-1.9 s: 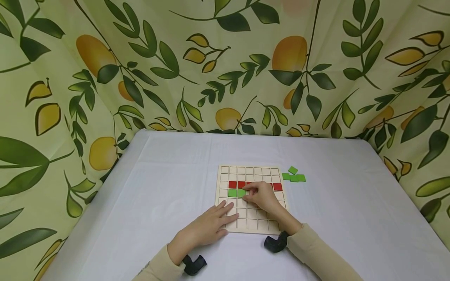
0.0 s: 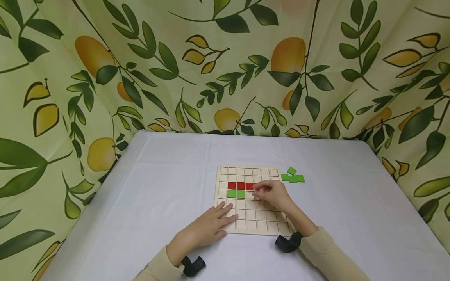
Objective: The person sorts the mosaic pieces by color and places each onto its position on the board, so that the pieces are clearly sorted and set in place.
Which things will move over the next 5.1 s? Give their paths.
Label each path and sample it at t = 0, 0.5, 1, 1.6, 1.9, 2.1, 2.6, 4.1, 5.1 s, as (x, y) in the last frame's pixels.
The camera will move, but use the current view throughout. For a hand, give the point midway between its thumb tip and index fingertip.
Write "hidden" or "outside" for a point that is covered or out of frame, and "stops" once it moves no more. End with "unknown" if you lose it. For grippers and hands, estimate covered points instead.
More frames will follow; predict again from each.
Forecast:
right hand: (256, 193) (268, 188) (278, 182) (288, 182) (293, 180) (296, 178) (301, 177) (306, 180) (307, 180)

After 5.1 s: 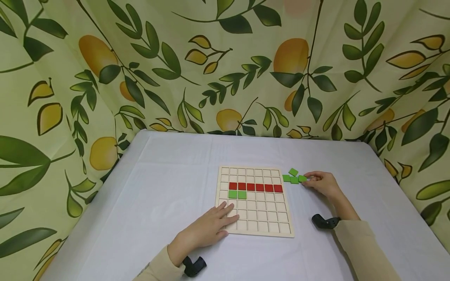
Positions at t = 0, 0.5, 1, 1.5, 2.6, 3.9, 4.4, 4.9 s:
green square mosaic tile: (302, 179) (300, 179) (295, 180) (291, 182) (285, 185) (270, 191) (267, 194) (263, 194)
right hand: (308, 181) (306, 181) (301, 183) (296, 184) (289, 188) (275, 195) (271, 197) (268, 198)

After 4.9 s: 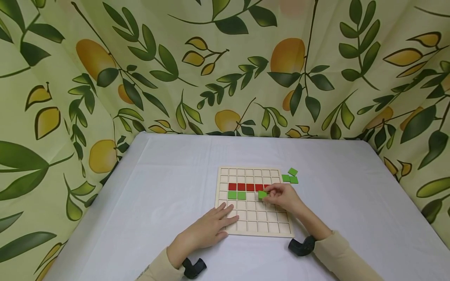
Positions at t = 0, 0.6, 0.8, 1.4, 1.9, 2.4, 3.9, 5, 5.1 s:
green square mosaic tile: (262, 194) (257, 195) (255, 195) (252, 195) stops
right hand: (267, 198) (261, 198) (259, 198) (256, 199) (255, 198) (255, 198) (254, 197) (261, 195) (264, 194)

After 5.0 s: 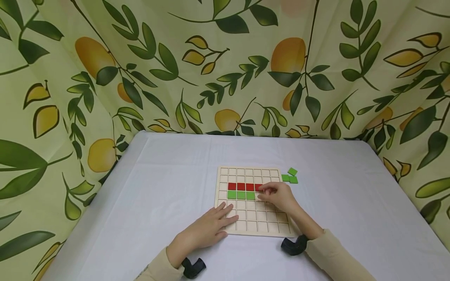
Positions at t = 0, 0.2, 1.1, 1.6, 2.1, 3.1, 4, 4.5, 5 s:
right hand: (261, 195) (264, 194) (282, 182) (287, 178) (295, 173) (299, 172) stops

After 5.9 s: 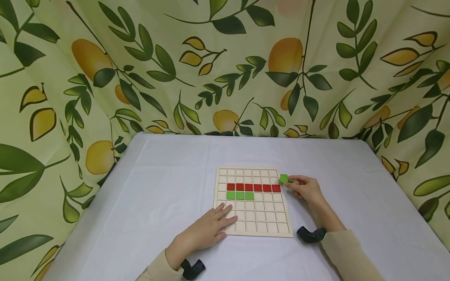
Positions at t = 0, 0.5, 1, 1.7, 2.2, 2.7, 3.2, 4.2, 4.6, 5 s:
green square mosaic tile: (284, 179) (272, 188) (262, 195) (261, 198) stops
right hand: (290, 183) (278, 191) (268, 198) (266, 201) (266, 199) (265, 199) (265, 199) (276, 193) (288, 188) (297, 185)

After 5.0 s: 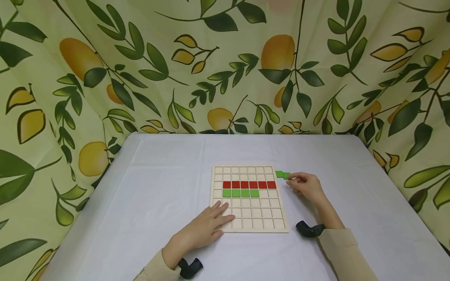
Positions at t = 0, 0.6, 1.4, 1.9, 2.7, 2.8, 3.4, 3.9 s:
green square mosaic tile: (286, 176) (287, 176) (287, 176) (288, 177) (287, 178) (286, 178) (282, 180) (278, 183)

